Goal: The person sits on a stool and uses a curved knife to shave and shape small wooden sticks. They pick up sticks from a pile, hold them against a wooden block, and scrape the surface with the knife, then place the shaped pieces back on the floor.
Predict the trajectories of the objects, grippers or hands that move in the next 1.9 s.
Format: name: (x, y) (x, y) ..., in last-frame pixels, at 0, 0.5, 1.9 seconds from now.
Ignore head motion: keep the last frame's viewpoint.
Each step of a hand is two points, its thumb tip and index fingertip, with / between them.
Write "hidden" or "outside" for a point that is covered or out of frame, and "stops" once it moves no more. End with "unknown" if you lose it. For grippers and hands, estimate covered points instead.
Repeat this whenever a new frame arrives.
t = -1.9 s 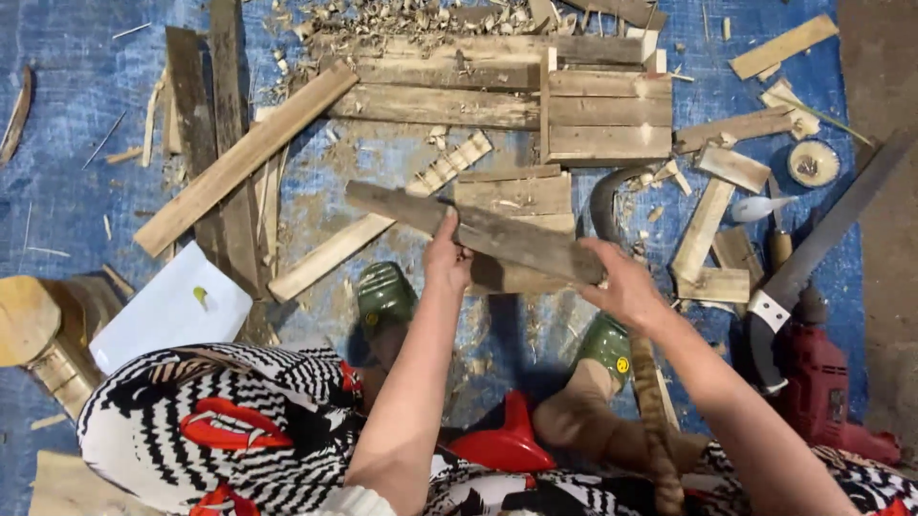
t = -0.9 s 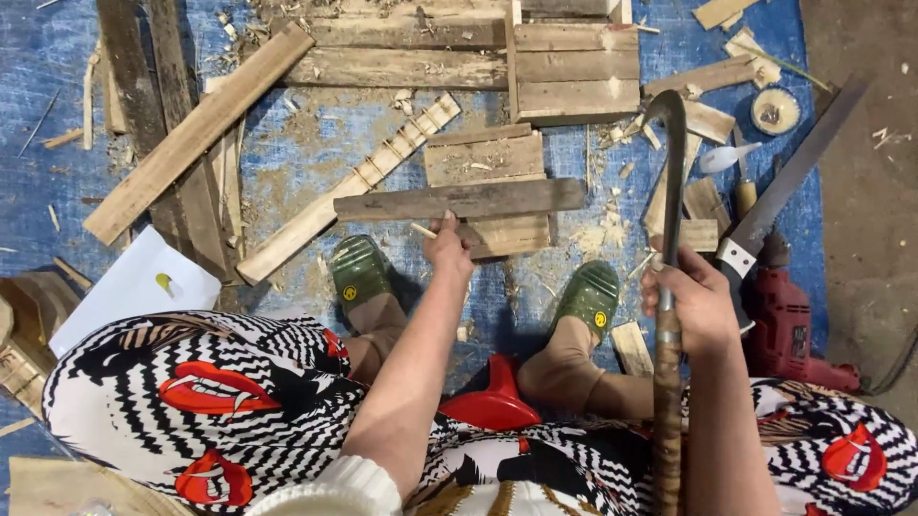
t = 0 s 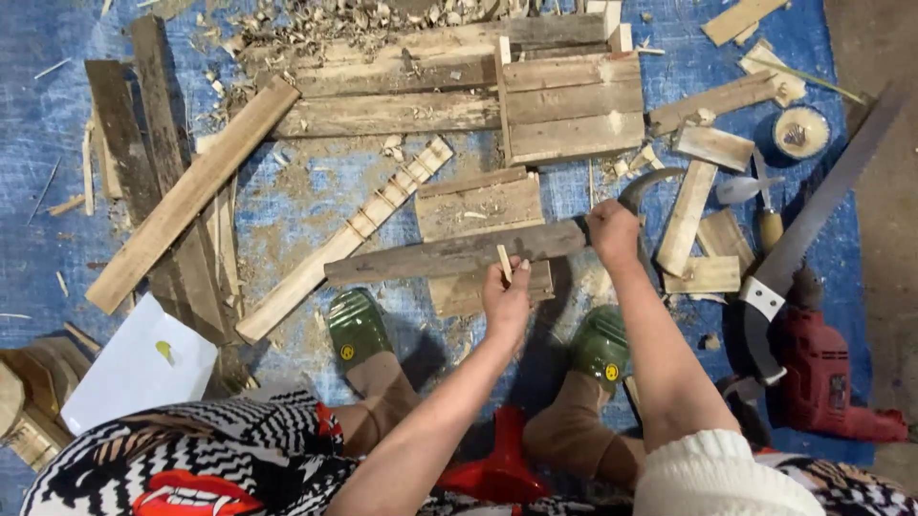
curved knife with long wooden handle: (648, 308) (657, 281) (655, 327)
short wooden stick: (505, 264) (509, 258) (529, 252)
right hand: (595, 219)/(595, 211) (598, 219)/(604, 216) (640, 254)/(657, 241)

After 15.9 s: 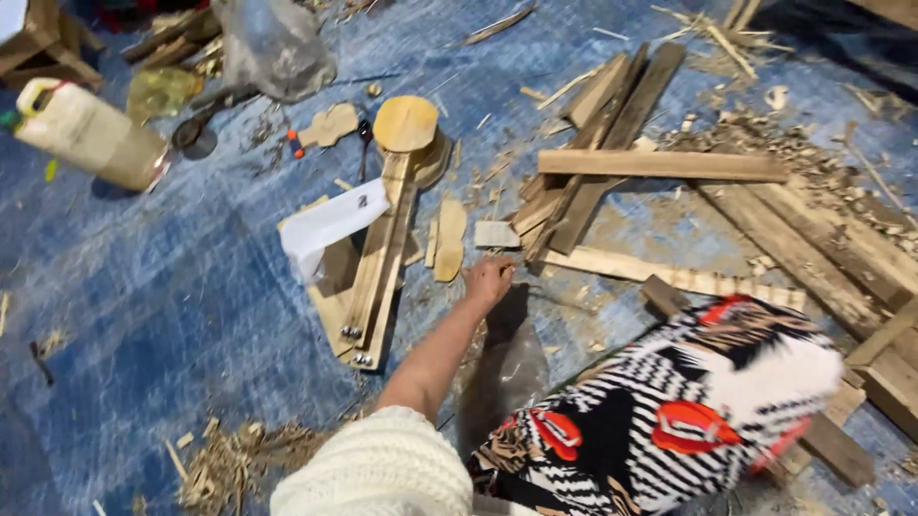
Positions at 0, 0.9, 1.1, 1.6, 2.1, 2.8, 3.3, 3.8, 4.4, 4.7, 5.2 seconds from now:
pale wooden board with frets: (671, 278) (671, 278) (671, 278) (671, 278) (671, 278) (671, 278) (671, 278) (663, 282) (635, 280) (642, 275) (742, 227)
long thin bamboo stick: hidden outside outside outside outside outside (708, 326) (588, 241) (569, 243) (566, 256) (694, 227)
left hand: (509, 269)/(514, 263) outside outside outside outside outside (910, 252)/(910, 258) (643, 264)/(634, 248) (616, 266)/(618, 254) (615, 257)/(615, 256) (702, 258)/(695, 224)

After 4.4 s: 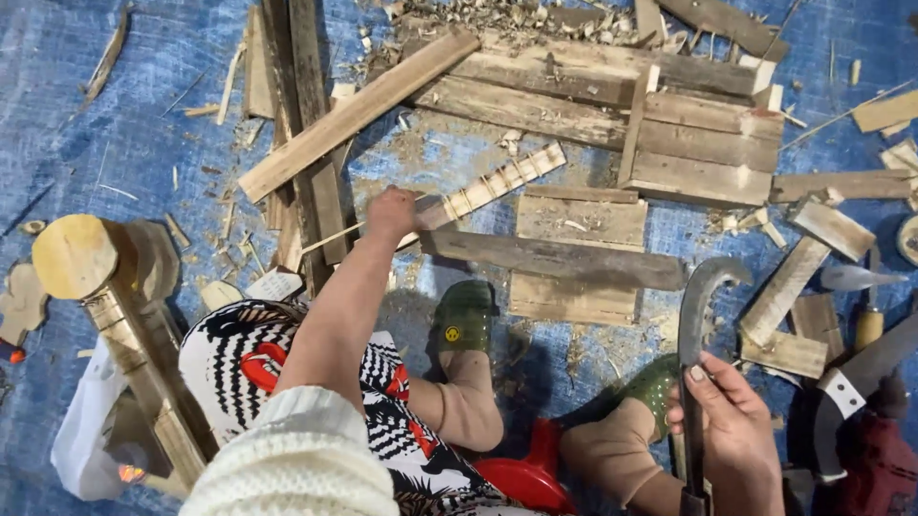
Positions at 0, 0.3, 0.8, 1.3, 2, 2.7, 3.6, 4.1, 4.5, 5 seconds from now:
curved knife with long wooden handle: (693, 394) (685, 402) (705, 416) (704, 453) (688, 440) (686, 463) (684, 440) (683, 446) (725, 448) (772, 483)
pale wooden board with frets: (438, 214) (443, 201) (465, 120) (518, 238) (510, 240) (510, 246) (508, 248) (508, 250) (510, 247) (581, 271)
long thin bamboo stick: (359, 226) (372, 235) (436, 149) (427, 245) (434, 248) (447, 256) (531, 325) (527, 341) stops
left hand: (412, 215)/(407, 202) (408, 206)/(410, 203) (451, 173)/(426, 144) (489, 258)/(488, 225) (480, 256)/(483, 223) (513, 251)/(504, 208) (563, 299)/(568, 279) (555, 282)/(560, 226) (555, 277)/(566, 237) (578, 310)/(610, 245)
right hand: (697, 377)/(692, 356) (691, 368)/(687, 350) (710, 351)/(708, 339) (708, 361)/(713, 358) (676, 342)/(688, 337) (678, 330)/(691, 320) (675, 353)/(692, 339) (675, 352)/(691, 343) (740, 340)/(749, 320) (783, 462)/(896, 350)

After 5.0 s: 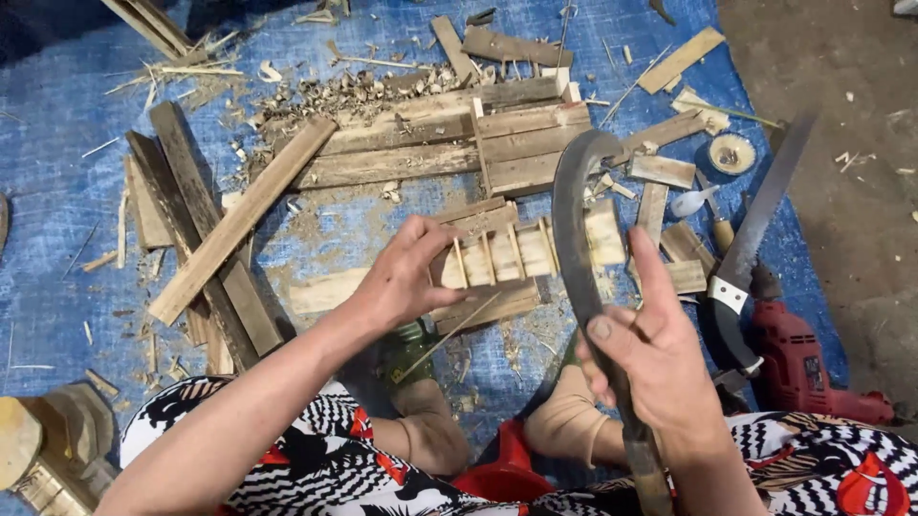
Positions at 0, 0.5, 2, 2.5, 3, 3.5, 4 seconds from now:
curved knife with long wooden handle: (605, 344) (607, 361) (589, 360) (592, 361) (587, 348) (635, 360) (641, 391)
pale wooden board with frets: (459, 265) (439, 297) (410, 296) (403, 302) (385, 314) (395, 307) (410, 300)
left hand: (467, 295)/(466, 235) (455, 319)/(456, 262) (426, 320)/(443, 262) (423, 322)/(439, 265) (425, 330)/(436, 269) (448, 310)/(448, 268) (464, 302)/(458, 270)
right hand: (595, 320)/(637, 226) (601, 340)/(619, 244) (592, 362)/(614, 259) (591, 357)/(609, 256) (578, 331)/(600, 254) (601, 278)/(631, 242) (606, 317)/(624, 294)

